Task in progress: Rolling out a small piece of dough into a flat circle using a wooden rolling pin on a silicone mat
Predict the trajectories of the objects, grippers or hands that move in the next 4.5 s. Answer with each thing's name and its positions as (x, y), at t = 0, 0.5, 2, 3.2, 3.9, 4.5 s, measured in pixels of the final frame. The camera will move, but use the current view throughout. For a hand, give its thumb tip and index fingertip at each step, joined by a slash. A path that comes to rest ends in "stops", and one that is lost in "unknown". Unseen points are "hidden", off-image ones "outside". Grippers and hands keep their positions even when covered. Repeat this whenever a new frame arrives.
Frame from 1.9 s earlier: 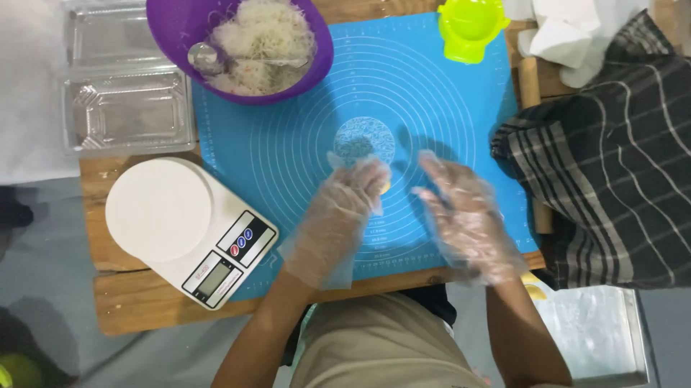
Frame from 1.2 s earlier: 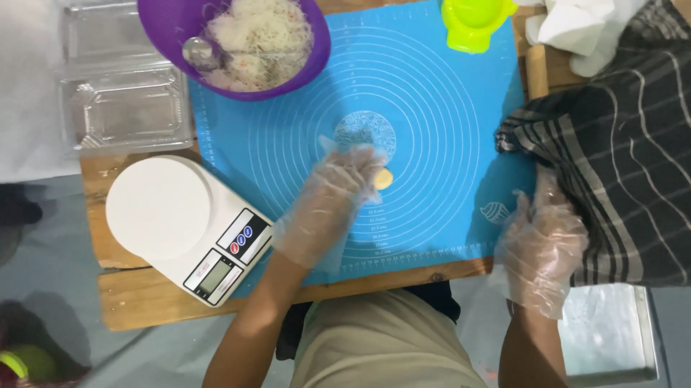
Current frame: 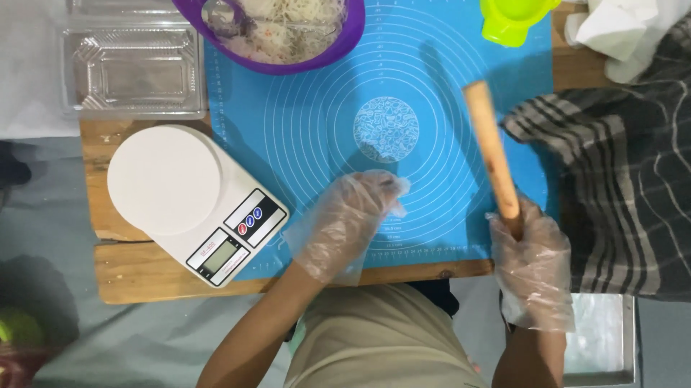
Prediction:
wooden rolling pin: (497, 164) (455, 168) (403, 185) (404, 183) (399, 193) (395, 201)
left hand: (395, 208)/(403, 194) (368, 196)/(394, 181) (390, 156)/(362, 106) (386, 147)/(357, 98) (376, 166)/(344, 119) (365, 176)/(345, 134)
right hand: (496, 217)/(505, 201) (468, 222)/(476, 186) (438, 155)/(457, 113) (441, 145)/(459, 103) (445, 159)/(457, 119) (439, 173)/(448, 130)

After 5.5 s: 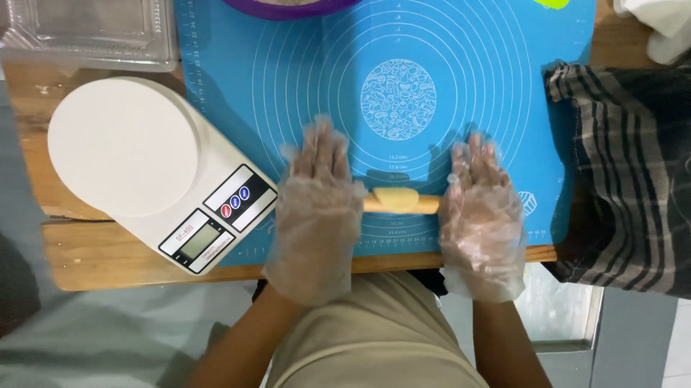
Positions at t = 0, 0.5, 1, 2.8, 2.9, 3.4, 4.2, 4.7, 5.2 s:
wooden rolling pin: (399, 203) (406, 165) (403, 178) (397, 213) (400, 213) (401, 217) (420, 264) (405, 209) (400, 196)
small piece of yellow dough: (396, 198) (398, 165) (399, 177) (404, 214) (411, 213) (410, 221) (395, 188) (389, 189) (389, 189)
left hand: (319, 202)/(346, 141) (369, 117)/(340, 65) (358, 136)/(328, 89) (379, 226)/(401, 200) (391, 218)/(410, 206) (417, 243)/(432, 233) (384, 198)/(375, 153) (372, 184)/(364, 130) (377, 144)/(358, 86)
right hand: (455, 189)/(461, 141) (473, 105)/(492, 67) (460, 136)/(482, 93) (443, 215)/(450, 167) (443, 214)/(447, 171) (446, 227)/(444, 187) (467, 254)/(467, 239) (447, 219)/(431, 193) (441, 191)/(454, 139)

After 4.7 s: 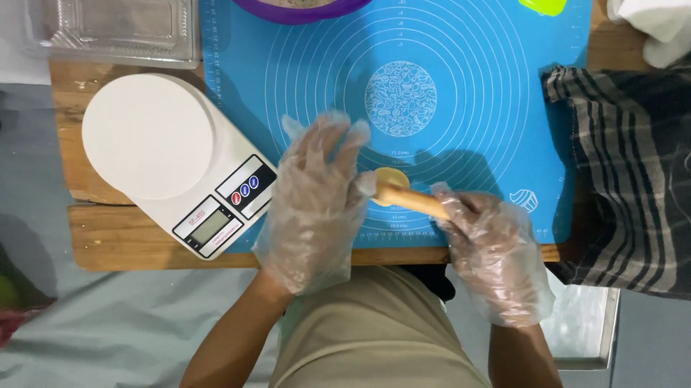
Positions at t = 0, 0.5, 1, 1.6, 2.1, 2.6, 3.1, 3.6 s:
wooden rolling pin: (405, 197) (401, 188) (404, 165) (400, 213) (406, 158) (400, 207) (408, 167) (403, 200)
small piece of yellow dough: (390, 185) (390, 185) (390, 185) (388, 209) (390, 155) (389, 204) (392, 166) (391, 197)
left hand: (373, 171)/(366, 120) (381, 140)/(363, 86) (389, 111)/(368, 52) (368, 203)/(346, 152) (378, 97)/(349, 49) (363, 202)/(348, 151) (380, 121)/(351, 73) (372, 195)/(351, 141)
right hand: (447, 212)/(430, 184) (440, 183)/(451, 132) (433, 134)/(454, 79) (439, 206)/(450, 161) (446, 114)/(478, 62) (438, 196)/(463, 148) (446, 124)/(482, 75) (438, 179)/(461, 129)

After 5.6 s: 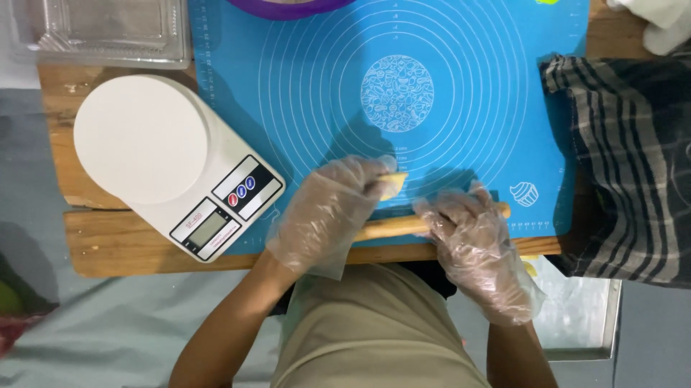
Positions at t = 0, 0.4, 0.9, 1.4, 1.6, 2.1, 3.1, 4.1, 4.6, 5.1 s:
wooden rolling pin: (416, 223) (446, 220) (404, 175) (410, 147) (410, 148) (402, 186) (400, 175) (401, 159) (397, 198) (396, 198)
small piece of yellow dough: (391, 184) (395, 164) (386, 157) (386, 157) (386, 157) (386, 157) (386, 157) (386, 157) (384, 194) (395, 196)
left hand: (388, 184)/(395, 175) (379, 170)/(376, 144) (384, 146)/(362, 86) (397, 93)/(369, 32) (396, 97)/(366, 38) (375, 179)/(352, 122) (372, 159)/(344, 106) (375, 122)/(339, 72) (358, 198)/(345, 153) (344, 216)/(397, 191)
right hand: (434, 225)/(419, 210) (485, 222)/(477, 205) (426, 182)/(421, 150) (449, 124)/(469, 70) (451, 125)/(471, 70) (443, 191)/(452, 147) (446, 166)/(458, 117) (447, 133)/(467, 83) (441, 191)/(450, 147) (442, 194)/(443, 153)

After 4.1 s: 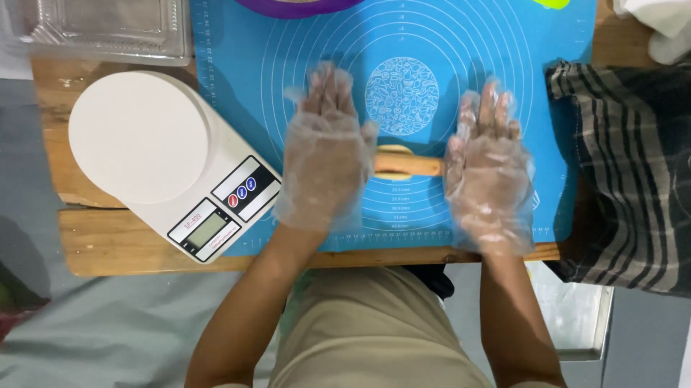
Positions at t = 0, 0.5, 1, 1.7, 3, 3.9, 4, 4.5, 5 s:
wooden rolling pin: (405, 164) (400, 202) (399, 202) (416, 243) (414, 155) (405, 196) (405, 197) (412, 154) (403, 187)
small piece of yellow dough: (393, 163) (389, 202) (399, 203) (396, 185) (397, 168) stops
left hand: (379, 125)/(343, 73) (360, 202)/(348, 155) (345, 220)/(399, 196) (391, 183)/(399, 171) (398, 92)/(375, 32) (373, 183)/(348, 129) (373, 184)/(346, 131) (383, 90)/(351, 42) (366, 165)/(338, 112)
right hand: (453, 138)/(474, 88) (445, 196)/(455, 152) (446, 200)/(447, 158) (475, 228)/(448, 217) (462, 135)/(478, 82) (447, 202)/(454, 155) (447, 203)/(454, 157) (452, 121)/(482, 70) (452, 179)/(462, 127)

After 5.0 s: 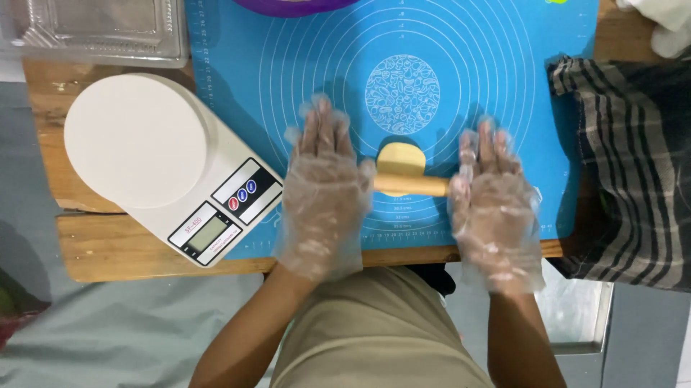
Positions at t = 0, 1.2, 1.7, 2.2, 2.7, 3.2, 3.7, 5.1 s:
wooden rolling pin: (408, 185) (408, 192) (405, 210) (480, 216) (541, 194) (454, 173) (414, 186) (416, 162)
small piece of yellow dough: (401, 168) (401, 168) (401, 168) (409, 172) (416, 184) (405, 169) stops
left hand: (371, 164)/(342, 110) (371, 181)/(342, 125) (366, 192)/(348, 140) (372, 109)/(436, 110) (418, 186)/(444, 162) (356, 153)/(356, 135) (392, 157)/(368, 106) (383, 110)/(356, 56)
right hand: (459, 177)/(469, 125) (459, 186)/(473, 135) (449, 221)/(437, 186) (512, 227)/(522, 207) (536, 226)/(554, 203) (488, 200)/(494, 178) (444, 204)/(443, 171) (464, 149)/(482, 93)

